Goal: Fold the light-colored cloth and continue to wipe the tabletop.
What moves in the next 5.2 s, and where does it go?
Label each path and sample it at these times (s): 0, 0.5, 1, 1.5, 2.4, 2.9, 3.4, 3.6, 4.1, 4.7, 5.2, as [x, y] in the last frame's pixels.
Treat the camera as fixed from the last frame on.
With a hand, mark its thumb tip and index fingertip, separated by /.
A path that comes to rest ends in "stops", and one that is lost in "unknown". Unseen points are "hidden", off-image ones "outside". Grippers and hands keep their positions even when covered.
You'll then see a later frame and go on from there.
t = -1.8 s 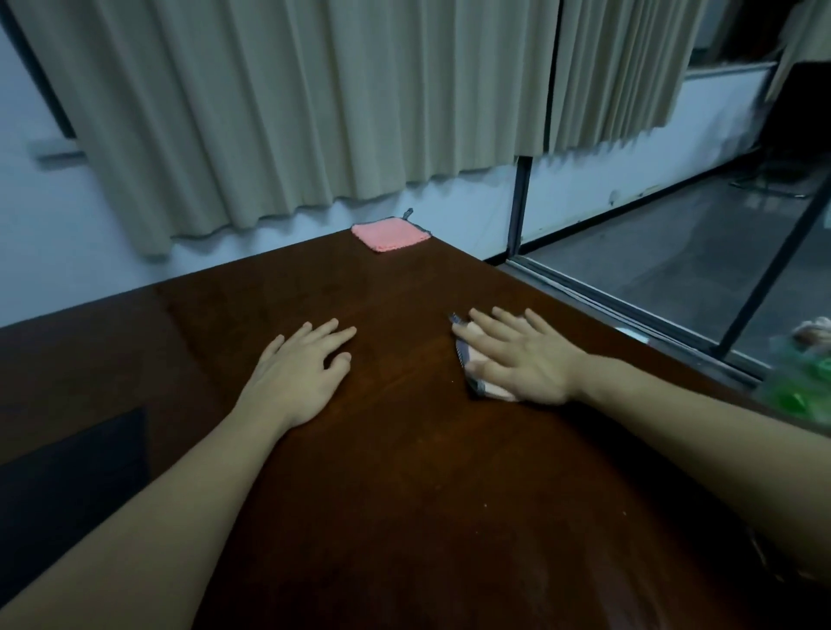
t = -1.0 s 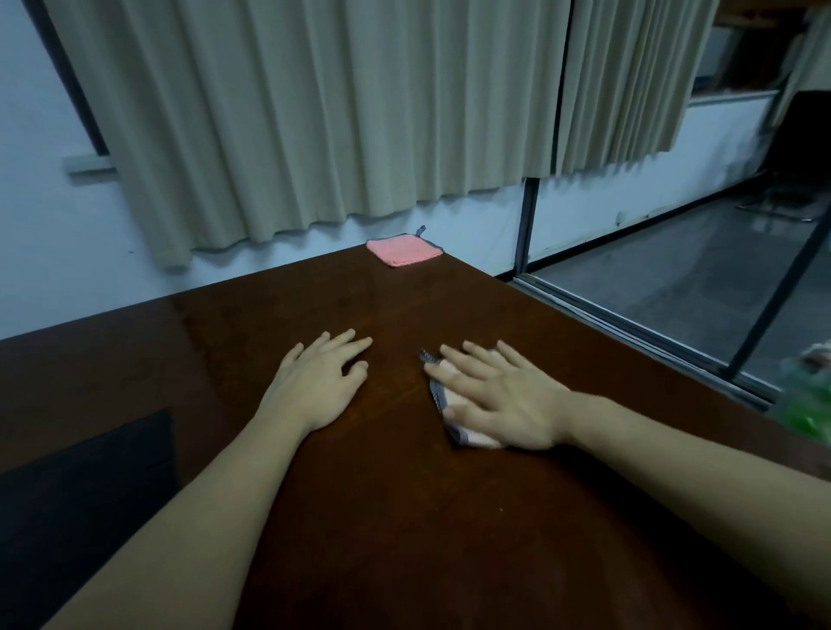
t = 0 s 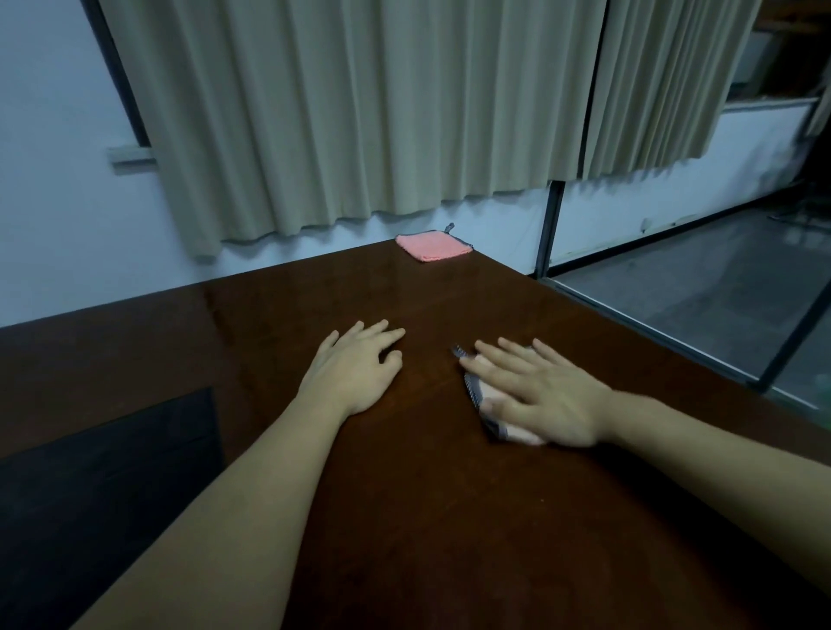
light pink cloth with checkered trim: [510, 396] [476, 401] [463, 356] [460, 449] [438, 449] [385, 417] [388, 399] [384, 376] [342, 471] [325, 441] [321, 407]
left hand: [398, 346]/[403, 324] [381, 340]/[387, 315] [311, 395]/[320, 367] [311, 394]/[320, 365] [309, 395]/[317, 365] [296, 392]/[303, 357] [182, 437]/[198, 397] [181, 437]/[198, 397] [180, 436]/[197, 395] stops
right hand: [480, 399]/[461, 355] [437, 404]/[427, 359] [430, 355]/[433, 325] [425, 457]/[403, 397] [397, 455]/[382, 398] [345, 424]/[340, 374] [345, 401]/[349, 357] [344, 376]/[353, 339] [296, 485]/[291, 419] [277, 449]/[282, 392] [276, 412]/[286, 364]

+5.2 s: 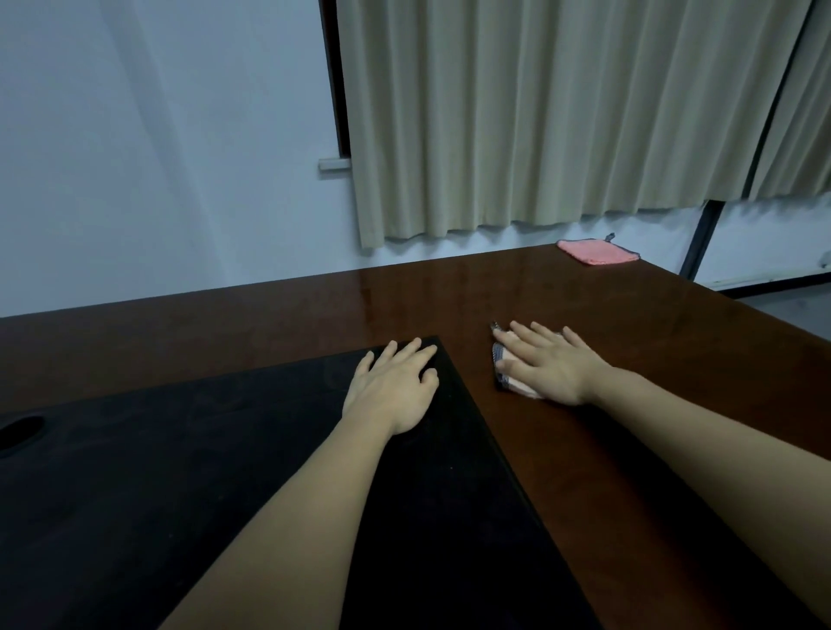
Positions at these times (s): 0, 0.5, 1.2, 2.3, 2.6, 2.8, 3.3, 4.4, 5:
light pink cloth with checkered trim: [528, 364] [497, 427] [498, 396] [478, 419] [479, 390] [451, 445] [448, 415] [417, 404] [412, 388]
left hand: [430, 364]/[432, 339] [423, 357]/[426, 328] [345, 399]/[348, 371] [344, 399]/[347, 370] [344, 397]/[347, 370] [343, 398]/[347, 370] [342, 400]/[346, 372] [343, 399]/[348, 369] [322, 390]/[328, 361]
right hand: [498, 360]/[496, 328] [468, 429]/[449, 382] [464, 399]/[452, 359] [446, 420]/[435, 376] [445, 387]/[444, 351] [417, 449]/[404, 396] [412, 415]/[412, 371] [383, 406]/[380, 362] [375, 392]/[378, 353]

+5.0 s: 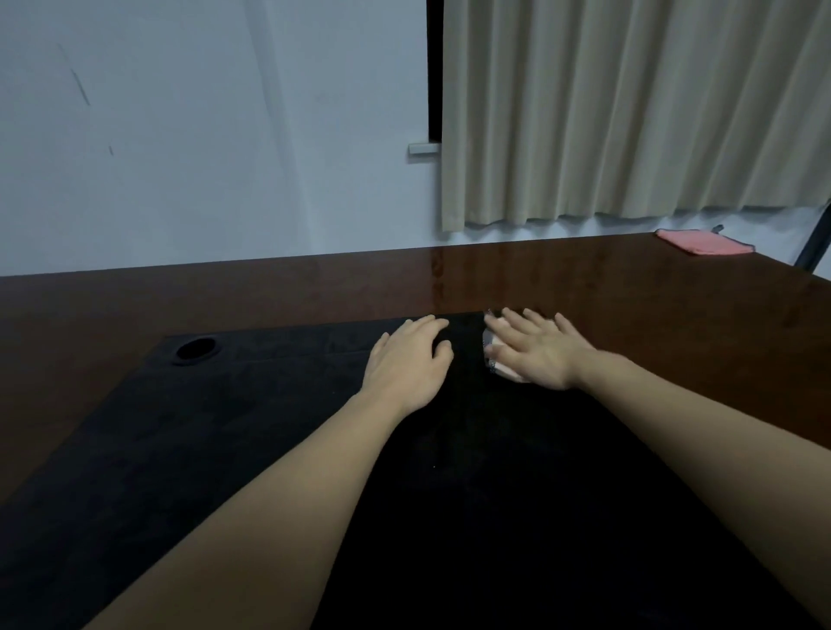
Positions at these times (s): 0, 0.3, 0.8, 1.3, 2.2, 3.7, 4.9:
light pink cloth with checkered trim: [518, 349] [495, 417] [474, 361] [464, 353] [420, 338] [416, 352] [382, 345]
left hand: [444, 338]/[445, 316] [370, 351]/[373, 332] [348, 367]/[352, 343] [345, 367]/[349, 342] [345, 368]/[349, 342] [344, 367]/[348, 342] [264, 366]/[267, 338]
right hand: [486, 348]/[485, 316] [465, 424]/[443, 376] [440, 361]/[439, 327] [434, 353]/[432, 320] [388, 338]/[396, 309] [384, 352]/[386, 319] [346, 345]/[356, 315]

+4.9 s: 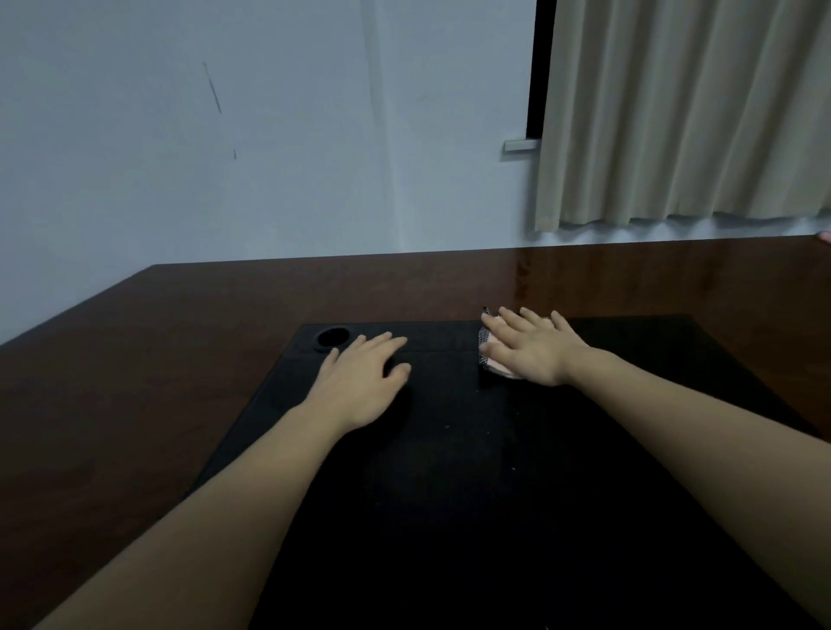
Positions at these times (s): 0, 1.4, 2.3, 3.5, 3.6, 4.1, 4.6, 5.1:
light pink cloth with checkered trim: [513, 347] [470, 361] [448, 370] [403, 385] [403, 364] [362, 432] [392, 362] [362, 402]
left hand: [406, 360]/[403, 332] [385, 365]/[387, 341] [386, 365]/[385, 336] [424, 375]/[421, 339] [424, 357]/[418, 324] [389, 432]/[400, 381] [423, 352]/[417, 327] [395, 392]/[399, 353]
right hand: [480, 344]/[483, 314] [437, 359]/[437, 326] [410, 368]/[411, 332] [453, 360]/[444, 338] stops

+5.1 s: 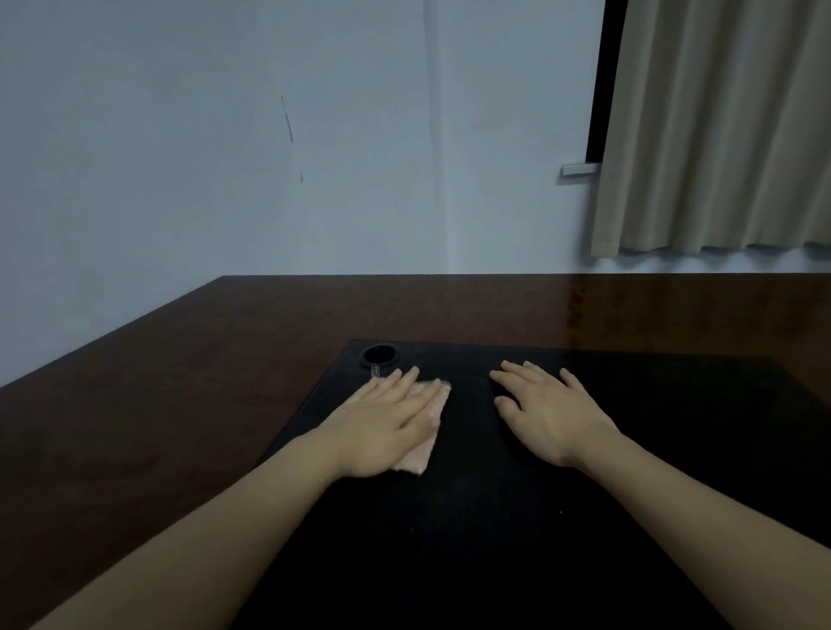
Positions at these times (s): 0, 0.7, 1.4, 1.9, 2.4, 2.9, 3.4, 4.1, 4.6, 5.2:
light pink cloth with checkered trim: [403, 422] [366, 436] [304, 435] [325, 391] [291, 441] [305, 409] [292, 383] [288, 386] [214, 452] [215, 464]
left hand: [436, 415]/[443, 375] [400, 432]/[407, 389] [335, 425]/[342, 386] [350, 380]/[355, 351] [323, 433]/[336, 389] [337, 398]/[343, 366] [321, 371]/[322, 345] [315, 375]/[318, 349] [246, 445]/[270, 405] [247, 453]/[269, 407]
right hand: [497, 391]/[491, 365] [498, 393]/[492, 366] [420, 375]/[422, 358] [380, 365]/[381, 360] [378, 367]/[382, 361] [370, 370]/[365, 346] [361, 374]/[362, 348] [361, 374]/[358, 352] [361, 374]/[358, 352] [307, 375]/[315, 345]

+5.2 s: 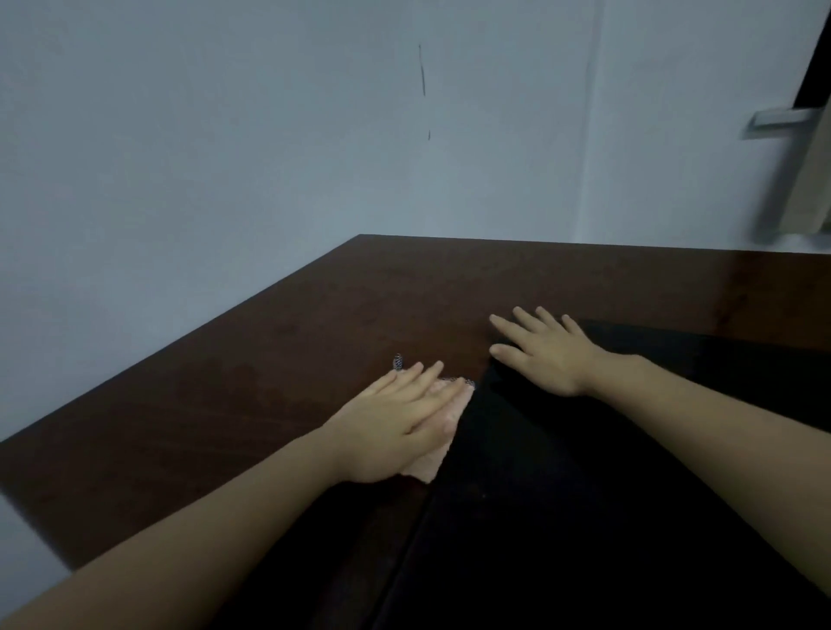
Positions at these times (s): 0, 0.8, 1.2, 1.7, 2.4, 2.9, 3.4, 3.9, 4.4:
light pink cloth with checkered trim: [418, 425] [370, 415] [378, 342] [332, 399] [345, 413] [377, 359] [315, 360] [310, 382] [336, 333]
left hand: [453, 420]/[463, 375] [397, 409]/[411, 367] [406, 331]/[399, 311] [360, 391]/[372, 356] [375, 406]/[391, 368] [407, 349]/[404, 324] [341, 348]/[342, 324] [336, 372]/[349, 343] [359, 321]/[357, 303]
right hand: [491, 346]/[490, 314] [456, 367]/[456, 338] [457, 366]/[457, 340] [456, 366]/[454, 339] [457, 365]/[454, 339] [456, 366]/[453, 338] [435, 369]/[436, 340] [382, 345]/[390, 326] [382, 346]/[390, 325]

